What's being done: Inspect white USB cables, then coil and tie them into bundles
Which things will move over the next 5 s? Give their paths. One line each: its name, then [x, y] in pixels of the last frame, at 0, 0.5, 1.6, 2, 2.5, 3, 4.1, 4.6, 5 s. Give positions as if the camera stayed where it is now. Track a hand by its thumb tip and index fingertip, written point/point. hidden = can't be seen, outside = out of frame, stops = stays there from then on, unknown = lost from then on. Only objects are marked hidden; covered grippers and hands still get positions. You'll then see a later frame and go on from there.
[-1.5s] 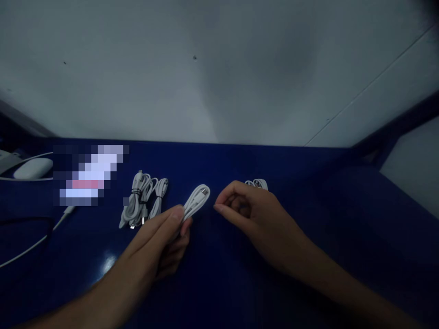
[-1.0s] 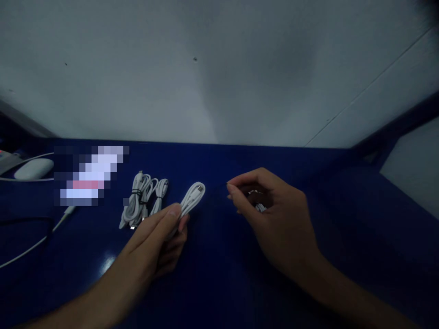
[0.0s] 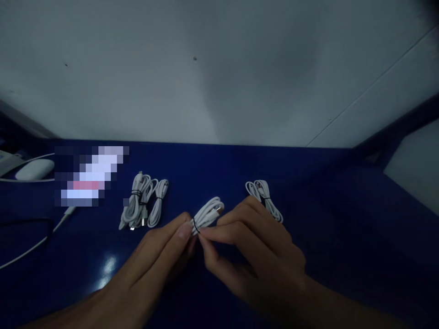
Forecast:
coiled white USB cable: [194, 226] [193, 224] [193, 234] [194, 235] [193, 228] [195, 222] stops
black twist tie: [195, 225] [194, 229] [194, 234] [193, 235] [188, 232] hidden hidden hidden hidden
left hand: [185, 265]/[185, 227] [191, 225]/[180, 254] [194, 214]/[171, 260] [190, 218]/[177, 268] [203, 233]/[209, 221] [199, 224]/[209, 221] [200, 231]/[205, 222] [197, 227]/[210, 233] [196, 228]/[207, 224]
right hand: [209, 227]/[203, 247] [208, 229]/[212, 239] [190, 240]/[201, 246] [189, 244]/[184, 257] [198, 239]/[205, 265] [200, 231]/[198, 255] [203, 232]/[215, 262] [203, 232]/[200, 261] [200, 235]/[207, 262]

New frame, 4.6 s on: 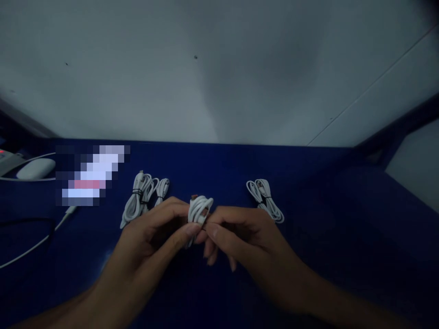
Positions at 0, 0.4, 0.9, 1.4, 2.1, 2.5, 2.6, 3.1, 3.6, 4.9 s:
coiled white USB cable: [198, 219] [200, 219] [199, 223] [198, 222] [200, 235] [204, 230] [204, 232] [201, 225] [201, 229] [210, 249]
black twist tie: hidden hidden hidden hidden [206, 232] [207, 229] [208, 231] [205, 228] [205, 229] [210, 244]
left hand: [199, 225]/[212, 232] [197, 227]/[209, 223] [201, 229]/[203, 234] [200, 228]/[199, 242] [204, 241]/[198, 248] [200, 236]/[202, 239] [204, 240]/[203, 244] [202, 236]/[207, 229] [206, 236]/[205, 238] [196, 255]/[203, 236]
right hand: [205, 231]/[202, 259] [202, 234]/[209, 260] [202, 229]/[199, 255] [204, 230]/[211, 260] [212, 239]/[222, 268] [221, 230]/[230, 267] [220, 231]/[231, 269] [205, 235]/[214, 254] [209, 237]/[231, 261] [213, 252]/[244, 271]

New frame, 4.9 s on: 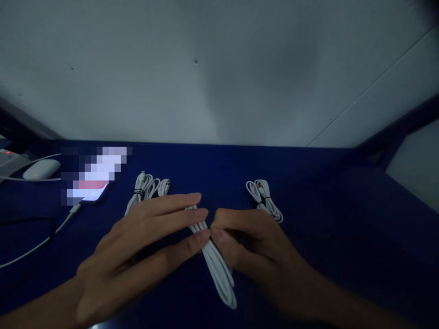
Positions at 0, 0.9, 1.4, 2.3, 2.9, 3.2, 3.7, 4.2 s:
coiled white USB cable: [209, 245] [202, 230] [202, 232] [201, 226] [204, 231] [202, 231] [202, 225] [200, 227]
black twist tie: [209, 240] [207, 234] [205, 231] [206, 231] [206, 230] [205, 228] [204, 220] [207, 232]
left hand: [195, 251]/[201, 232] [206, 236]/[203, 239] [201, 225]/[203, 190] [204, 235]/[217, 221] [202, 230]/[204, 252] [201, 223]/[200, 180] [203, 235]/[210, 215] [205, 231]/[212, 229]
right hand: [212, 248]/[241, 266] [210, 243]/[234, 258] [214, 240]/[234, 260] [213, 242]/[239, 257] [214, 243]/[231, 262] [211, 242]/[229, 261] [211, 232]/[235, 257] [211, 245]/[237, 260]

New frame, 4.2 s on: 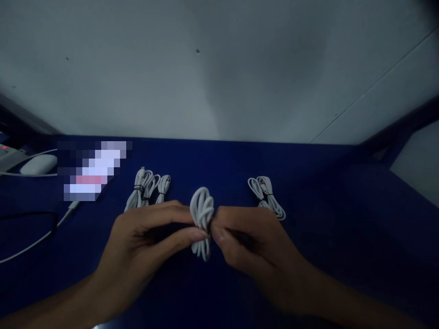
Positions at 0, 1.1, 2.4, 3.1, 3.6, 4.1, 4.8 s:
coiled white USB cable: [202, 225] [202, 239] [201, 216] [196, 218] stops
black twist tie: [209, 230] [209, 235] [198, 220] [200, 222] [201, 224] [197, 227] [199, 220]
left hand: [207, 230]/[215, 227] [208, 220]/[213, 201] [201, 223]/[205, 214] [204, 219]/[198, 229] [201, 220]/[199, 240] [199, 220]/[199, 248] [198, 224]/[215, 212]
right hand: [213, 243]/[240, 259] [219, 220]/[220, 264] [203, 226]/[208, 244] [213, 221]/[203, 227] [206, 224]/[210, 238] [197, 229]/[213, 229] [201, 226]/[205, 219]

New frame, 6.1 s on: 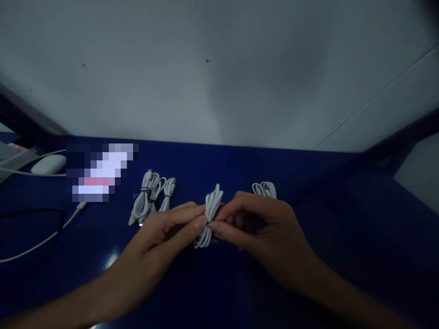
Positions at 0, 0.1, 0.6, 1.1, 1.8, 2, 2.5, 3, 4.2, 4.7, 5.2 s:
coiled white USB cable: [209, 220] [209, 221] [211, 220] [210, 223] [216, 231] [215, 231] [211, 222] [209, 220] [213, 232] [215, 236] [217, 236]
black twist tie: [208, 224] [208, 224] [212, 223] [212, 224] [212, 232] [209, 232] [207, 223] [206, 220] [212, 230] [215, 236] [217, 235]
left hand: [211, 221]/[218, 243] [211, 222]/[216, 248] [213, 232]/[235, 228] [215, 220]/[237, 233] [225, 243]/[236, 233] [224, 246]/[234, 238] [217, 229]/[227, 221] [207, 230]/[220, 214] [210, 237]/[225, 227] [214, 244]/[223, 231] [211, 243]/[228, 235]
right hand: [209, 227]/[217, 229] [208, 227]/[216, 224] [209, 229]/[219, 200] [209, 226]/[206, 213] [218, 231]/[218, 233] [218, 234]/[218, 236] [217, 221]/[215, 219] [215, 224]/[218, 221] [222, 207]/[239, 257] [221, 215]/[244, 248] [223, 208]/[239, 256]

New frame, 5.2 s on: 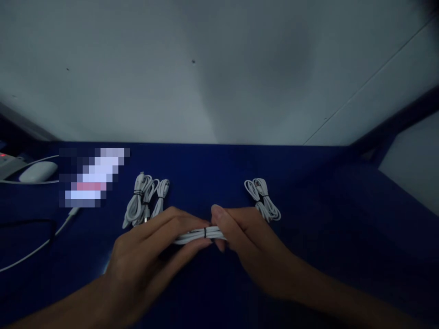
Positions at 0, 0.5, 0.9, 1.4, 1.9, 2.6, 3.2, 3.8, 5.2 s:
coiled white USB cable: [205, 233] [205, 235] [206, 243] [207, 236] [202, 229] [207, 236] [206, 236] [206, 232] [217, 228]
black twist tie: [205, 232] [205, 234] [205, 243] [207, 235] [202, 228] [208, 236] [206, 235] [206, 231] [215, 216]
left hand: [201, 241]/[216, 231] [201, 243]/[222, 232] [200, 248]/[226, 237] [210, 246]/[216, 229] [196, 235]/[211, 224] [205, 245]/[222, 227] [206, 240]/[216, 232] [205, 237]/[215, 227] [191, 214]/[199, 202]
right hand: [210, 206]/[227, 251] [207, 206]/[222, 261] [203, 209]/[232, 268] [207, 207]/[233, 243] [211, 207]/[222, 246] [207, 206]/[218, 259] [207, 210]/[235, 250] [207, 207]/[228, 252] [200, 220]/[205, 242]

